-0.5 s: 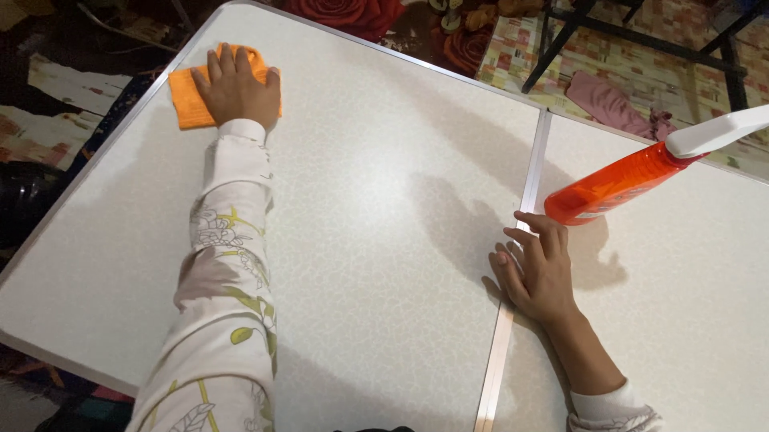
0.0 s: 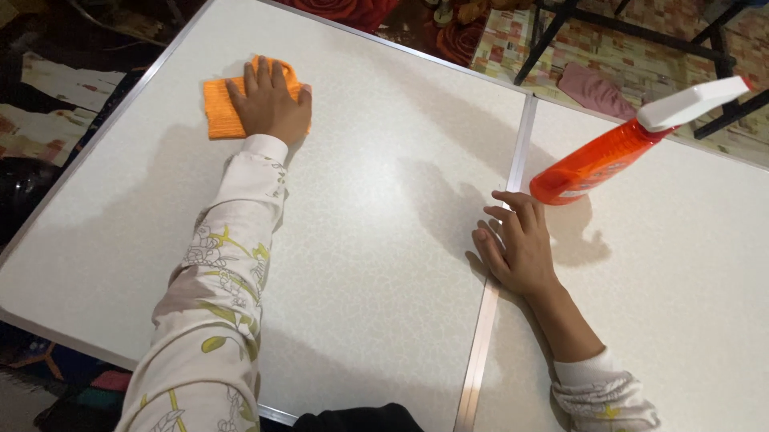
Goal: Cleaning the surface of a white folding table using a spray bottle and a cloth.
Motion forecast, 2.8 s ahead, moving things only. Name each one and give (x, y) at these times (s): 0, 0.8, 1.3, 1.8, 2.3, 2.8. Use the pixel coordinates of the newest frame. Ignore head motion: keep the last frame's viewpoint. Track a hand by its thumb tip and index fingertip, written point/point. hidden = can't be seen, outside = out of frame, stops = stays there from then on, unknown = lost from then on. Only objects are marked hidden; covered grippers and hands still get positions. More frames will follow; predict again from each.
orange cloth: (255, 100) (409, 169) (447, 221) (337, 167) (197, 126) (154, 143)
left hand: (304, 88)/(273, 60) (463, 188)/(451, 147) (485, 255)/(495, 216) (392, 187)/(387, 148) (255, 120)/(229, 89) (211, 126)/(170, 99)
right hand: (479, 231)/(487, 212) (481, 226)/(488, 207) (491, 222)/(493, 203) (493, 219)/(495, 205) (493, 220)/(494, 206) (492, 215)/(496, 200)

